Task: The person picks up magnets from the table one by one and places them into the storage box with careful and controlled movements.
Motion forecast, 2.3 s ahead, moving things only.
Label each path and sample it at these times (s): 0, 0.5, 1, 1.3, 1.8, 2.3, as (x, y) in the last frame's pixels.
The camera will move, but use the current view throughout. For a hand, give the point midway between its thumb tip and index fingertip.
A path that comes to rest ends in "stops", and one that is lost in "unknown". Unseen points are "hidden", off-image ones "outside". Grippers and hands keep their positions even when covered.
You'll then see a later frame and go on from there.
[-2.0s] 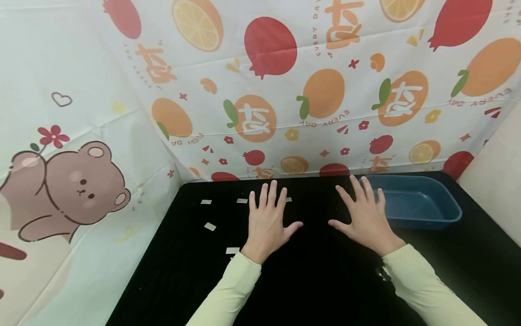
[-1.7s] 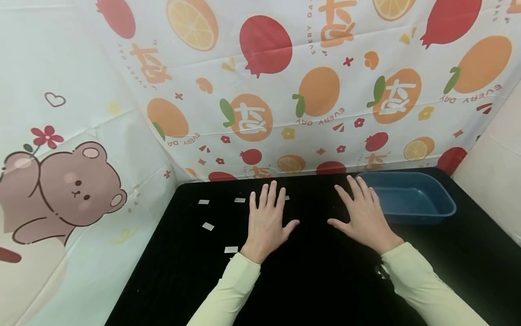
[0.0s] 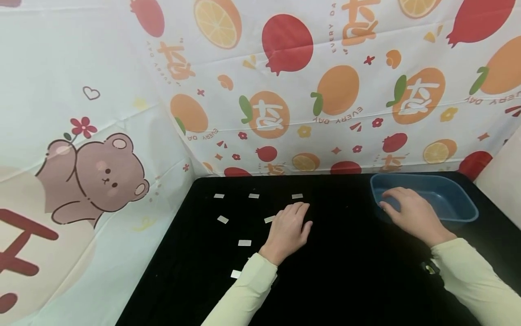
left hand: (297, 213) (303, 211) (309, 212) (313, 214) (320, 215) (327, 217)
right hand: (369, 203) (393, 197) (412, 197) (424, 197) (438, 197) (447, 193)

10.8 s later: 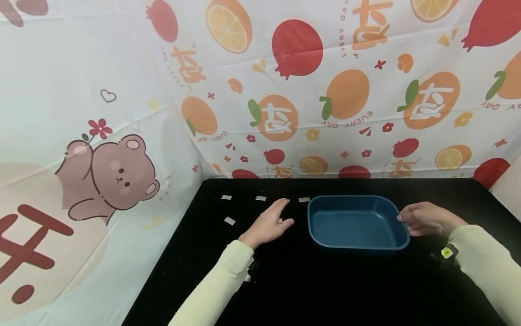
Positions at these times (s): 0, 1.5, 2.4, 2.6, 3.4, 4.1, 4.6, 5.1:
small silver rectangular magnet: (304, 199) (304, 199) (304, 199) (304, 199) (304, 200) (304, 198) (302, 195) (288, 194)
left hand: (278, 209) (279, 198) (285, 199) (285, 197) (289, 199) (289, 202) (285, 197) (272, 196)

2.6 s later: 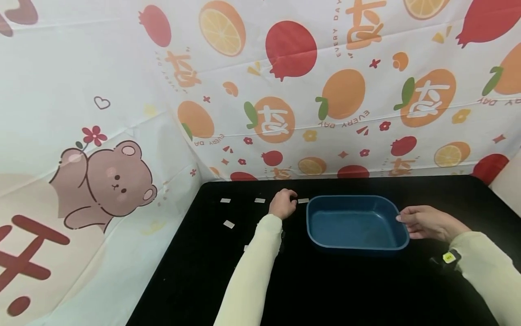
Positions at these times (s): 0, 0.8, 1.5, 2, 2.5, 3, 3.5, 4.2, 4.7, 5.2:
small silver rectangular magnet: (303, 200) (303, 201) (303, 200) (300, 196) (286, 196) (283, 196) (284, 195) (279, 194) (281, 197) (291, 196)
left hand: (283, 199) (288, 201) (288, 203) (284, 199) (271, 198) (268, 199) (268, 197) (262, 196) (264, 198) (274, 198)

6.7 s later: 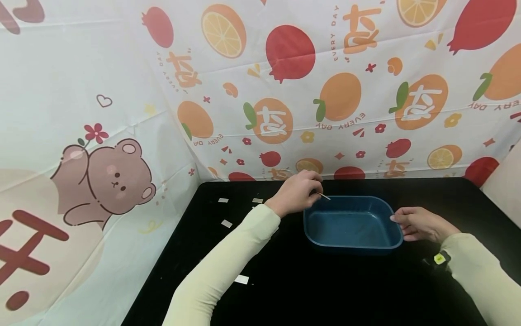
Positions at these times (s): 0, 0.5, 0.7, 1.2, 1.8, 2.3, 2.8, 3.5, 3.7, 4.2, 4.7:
small silver rectangular magnet: (325, 197) (335, 201) (340, 203) (348, 211) (349, 214) hidden hidden hidden hidden hidden hidden
left hand: (308, 197) (321, 201) (327, 203) (334, 210) (339, 210) (336, 212) (333, 215) (333, 218) stops

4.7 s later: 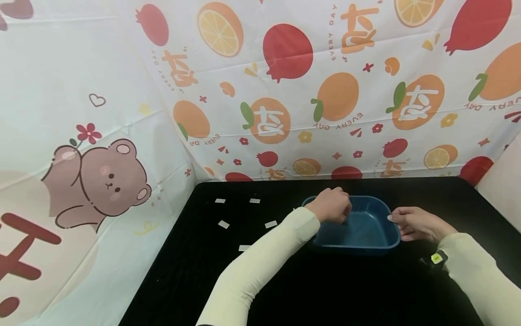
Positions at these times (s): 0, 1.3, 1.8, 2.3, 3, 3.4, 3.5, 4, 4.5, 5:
blue plastic storage box: (351, 225) (351, 225) (351, 225) (351, 225) (351, 225) (351, 225) (351, 225) (351, 225) (351, 225) (337, 221)
left hand: (334, 220) (320, 207) (309, 203) (293, 203) (261, 211) (246, 219) (245, 220) (246, 222) (243, 222) (238, 223)
right hand: (376, 221) (375, 221) (376, 222) (376, 220) (377, 219) (377, 219) (378, 219) (378, 219) (375, 222) (362, 219)

